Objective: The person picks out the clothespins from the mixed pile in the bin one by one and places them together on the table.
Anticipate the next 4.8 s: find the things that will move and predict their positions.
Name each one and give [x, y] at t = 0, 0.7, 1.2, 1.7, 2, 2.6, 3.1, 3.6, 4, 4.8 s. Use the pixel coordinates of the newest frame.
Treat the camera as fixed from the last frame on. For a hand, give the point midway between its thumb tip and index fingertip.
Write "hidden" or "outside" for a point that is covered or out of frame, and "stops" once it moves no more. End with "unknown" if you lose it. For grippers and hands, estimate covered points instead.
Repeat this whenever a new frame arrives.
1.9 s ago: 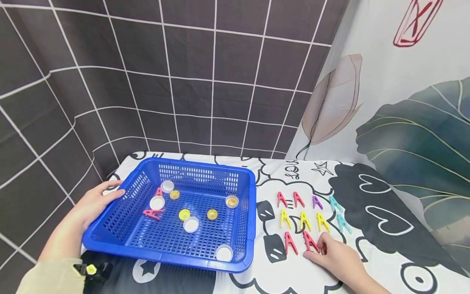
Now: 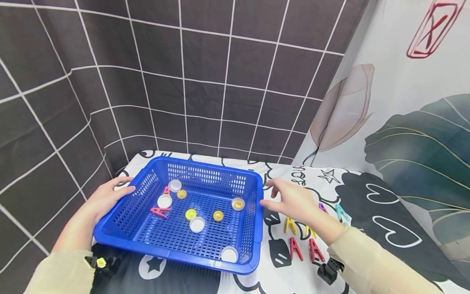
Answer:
right hand: [266, 195] [217, 190] [184, 188] [170, 198] [166, 206] [167, 212] [166, 218] [168, 219] [167, 220] [175, 207]

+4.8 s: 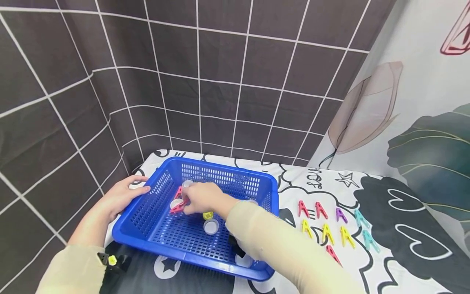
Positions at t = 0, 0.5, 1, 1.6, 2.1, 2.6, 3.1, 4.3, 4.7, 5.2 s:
red clothespin: [178, 208] [194, 198] [215, 190] [252, 189] [294, 196] [317, 200] [338, 208] [355, 253] [355, 258] [354, 258]
right hand: [189, 208] [205, 197] [227, 191] [263, 194] [305, 203] [328, 209] [346, 221] [364, 265] [363, 270] [361, 272]

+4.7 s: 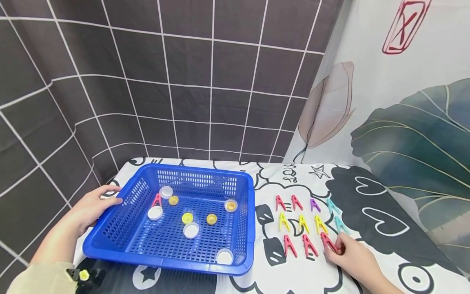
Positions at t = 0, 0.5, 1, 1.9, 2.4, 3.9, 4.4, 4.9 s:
right hand: [336, 253] [334, 255] [336, 251] [308, 219] [290, 208] [222, 188] [201, 182] [184, 179]

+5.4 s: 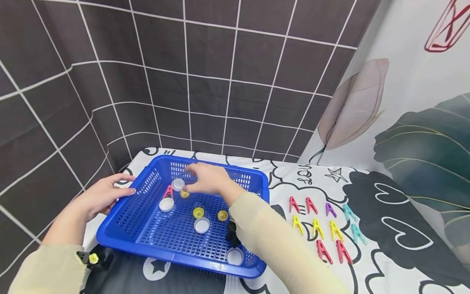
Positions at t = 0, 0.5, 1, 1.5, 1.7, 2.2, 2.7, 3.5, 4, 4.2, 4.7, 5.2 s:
right hand: [185, 180] [178, 185] [177, 187] [171, 191] [171, 193] [171, 194] [170, 194] [169, 194] [170, 197] stops

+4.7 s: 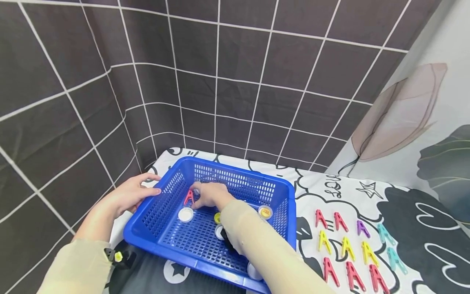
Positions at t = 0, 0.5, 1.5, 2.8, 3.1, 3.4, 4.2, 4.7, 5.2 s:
red clothespin: [189, 197] [190, 197] [190, 198] [195, 199] [196, 197] [199, 195] [217, 186] [231, 186] [253, 181]
right hand: [193, 199] [193, 199] [193, 200] [199, 202] [200, 199] [203, 197] [221, 189] [235, 188] [258, 183]

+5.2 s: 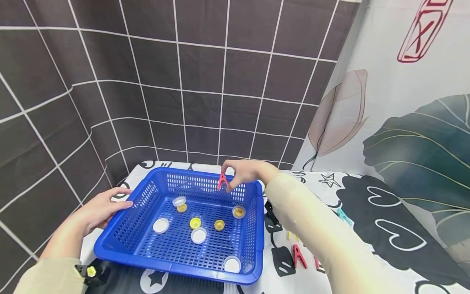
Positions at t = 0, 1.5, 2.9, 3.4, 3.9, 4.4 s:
red clothespin: [222, 181] [287, 179] [344, 226] [358, 243] [362, 257] [363, 259]
right hand: [227, 183] [291, 182] [350, 228] [365, 246] [368, 259] [369, 263]

